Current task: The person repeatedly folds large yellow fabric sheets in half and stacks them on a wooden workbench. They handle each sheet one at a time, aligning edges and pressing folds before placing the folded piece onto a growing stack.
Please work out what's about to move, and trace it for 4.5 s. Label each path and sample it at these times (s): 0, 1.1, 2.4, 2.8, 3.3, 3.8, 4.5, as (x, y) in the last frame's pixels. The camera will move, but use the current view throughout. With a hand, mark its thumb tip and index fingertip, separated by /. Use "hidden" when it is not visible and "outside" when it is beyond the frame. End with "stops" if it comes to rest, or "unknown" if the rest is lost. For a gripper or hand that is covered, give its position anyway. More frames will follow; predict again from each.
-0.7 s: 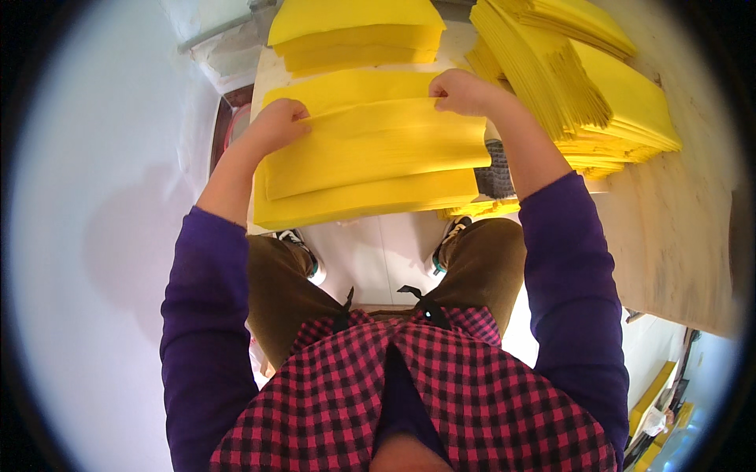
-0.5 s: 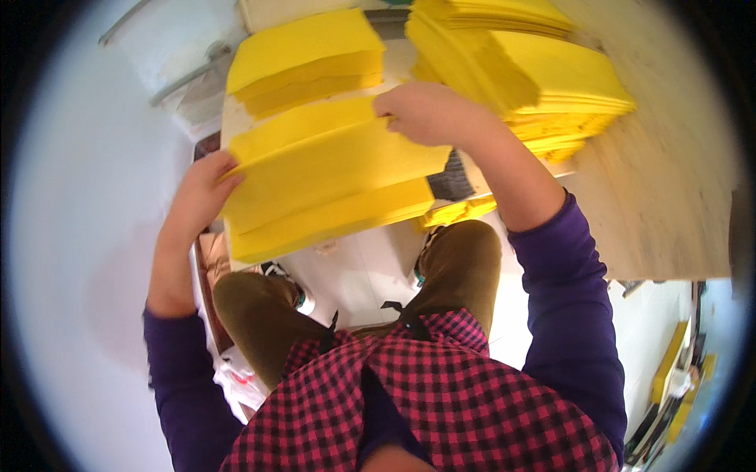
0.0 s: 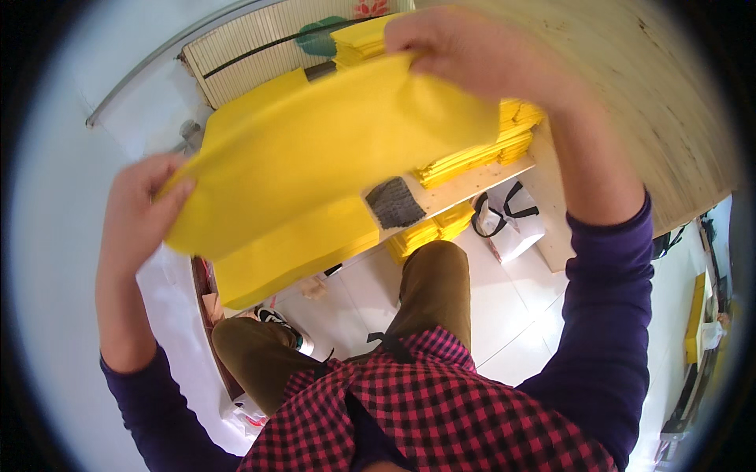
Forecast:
bunch of folded yellow fabric sheets: (331, 147) (368, 34) (290, 258) (287, 256) (279, 253) (276, 252) (290, 252)
left hand: (184, 187)/(181, 180) outside (236, 273)/(228, 247) (263, 324)/(253, 282) (253, 326)/(239, 286) (234, 301)/(234, 286) (233, 285)/(232, 282)
right hand: (401, 61)/(383, 51) outside (352, 267)/(326, 247) (349, 254)/(331, 248) (340, 236)/(333, 232) (342, 231)/(338, 226) (359, 218)/(360, 208)

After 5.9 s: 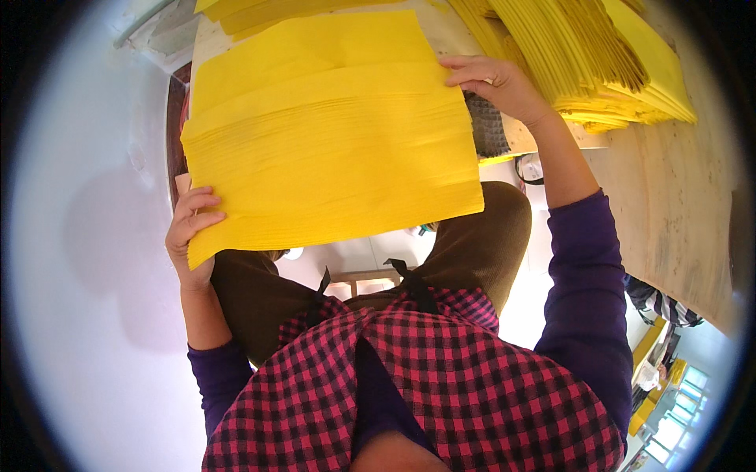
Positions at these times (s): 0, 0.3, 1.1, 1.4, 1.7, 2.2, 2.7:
bunch of folded yellow fabric sheets: (334, 163) (333, 168) (324, 175) (317, 174) (312, 161) stops
left hand: (226, 225)/(223, 216) (225, 225)/(222, 216) (229, 227)/(226, 216) (235, 229)/(228, 215) (234, 227)/(229, 217) (234, 219)/(231, 208) (226, 211)/(225, 199)
right hand: (462, 85)/(448, 80) (463, 87)/(449, 78) (436, 117)/(425, 101) (433, 70)/(432, 64) (421, 16)/(417, 15) (400, 119)/(390, 74) (373, 214)/(359, 160)

